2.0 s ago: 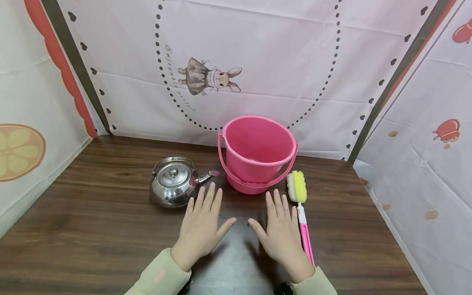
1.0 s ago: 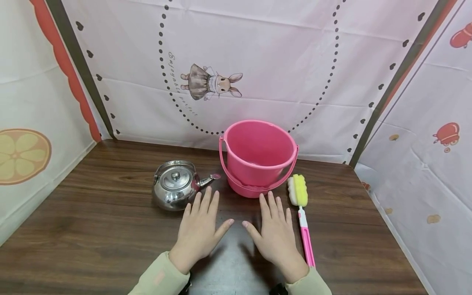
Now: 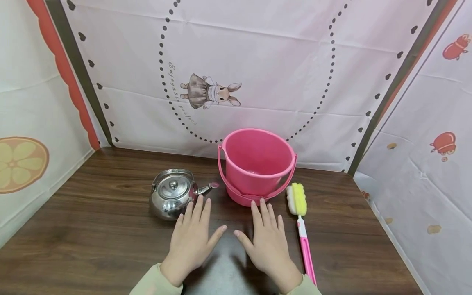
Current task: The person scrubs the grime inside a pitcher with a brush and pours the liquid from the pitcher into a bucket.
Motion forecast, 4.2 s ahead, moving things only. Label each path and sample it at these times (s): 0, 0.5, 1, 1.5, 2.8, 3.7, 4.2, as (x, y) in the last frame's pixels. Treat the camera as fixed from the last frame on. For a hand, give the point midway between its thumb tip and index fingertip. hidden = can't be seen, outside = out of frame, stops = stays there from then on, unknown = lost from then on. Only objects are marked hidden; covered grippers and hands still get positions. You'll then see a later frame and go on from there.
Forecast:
left hand: (208, 211) (206, 210) (202, 208) (199, 208) (191, 205) (179, 202) (174, 200)

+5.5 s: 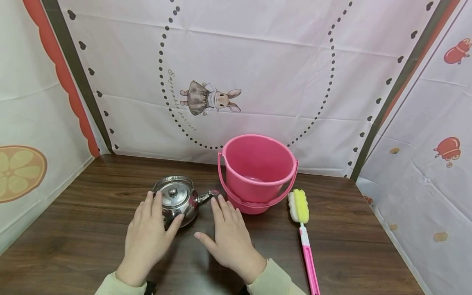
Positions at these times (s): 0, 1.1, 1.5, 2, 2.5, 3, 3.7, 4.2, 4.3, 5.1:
left hand: (163, 203) (147, 196) (143, 196) (139, 194) (138, 193) (139, 190) (140, 188) (142, 187) (142, 188) (146, 188)

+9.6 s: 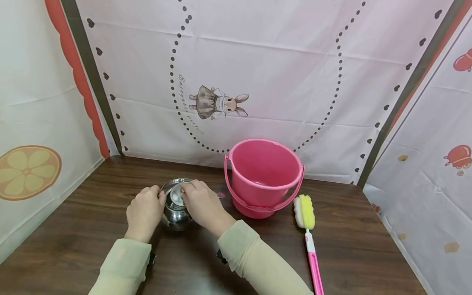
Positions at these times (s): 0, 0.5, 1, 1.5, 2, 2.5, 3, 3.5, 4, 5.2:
round steel teapot lid: (181, 193) (183, 194) (186, 193) (189, 193) (192, 193) (194, 195) (196, 196) (198, 196) (199, 197) (203, 201)
right hand: (173, 189) (176, 189) (178, 188) (182, 187) (185, 189) (187, 190) (189, 191) (190, 191) (192, 192) (195, 195)

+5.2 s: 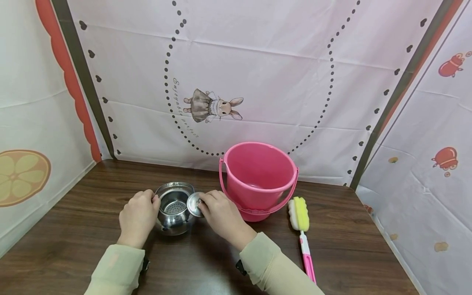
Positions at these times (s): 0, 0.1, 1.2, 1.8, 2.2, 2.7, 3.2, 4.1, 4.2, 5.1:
round steel teapot lid: (198, 204) (198, 205) (203, 210) (207, 213) (209, 215) (211, 217) (212, 219) (218, 224) (218, 224) (223, 226)
right hand: (190, 199) (190, 199) (196, 206) (199, 209) (201, 210) (203, 212) (204, 215) (209, 219) (210, 219) (215, 222)

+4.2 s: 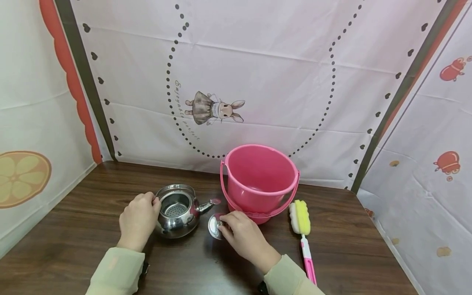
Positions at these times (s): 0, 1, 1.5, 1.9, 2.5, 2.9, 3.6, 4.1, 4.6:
round steel teapot lid: (219, 226) (224, 228) (229, 230) (234, 231) (237, 233) (241, 235) (246, 237) (248, 238) (250, 239)
right hand: (210, 222) (215, 224) (220, 226) (225, 227) (229, 230) (232, 231) (237, 233) (238, 234) (241, 235)

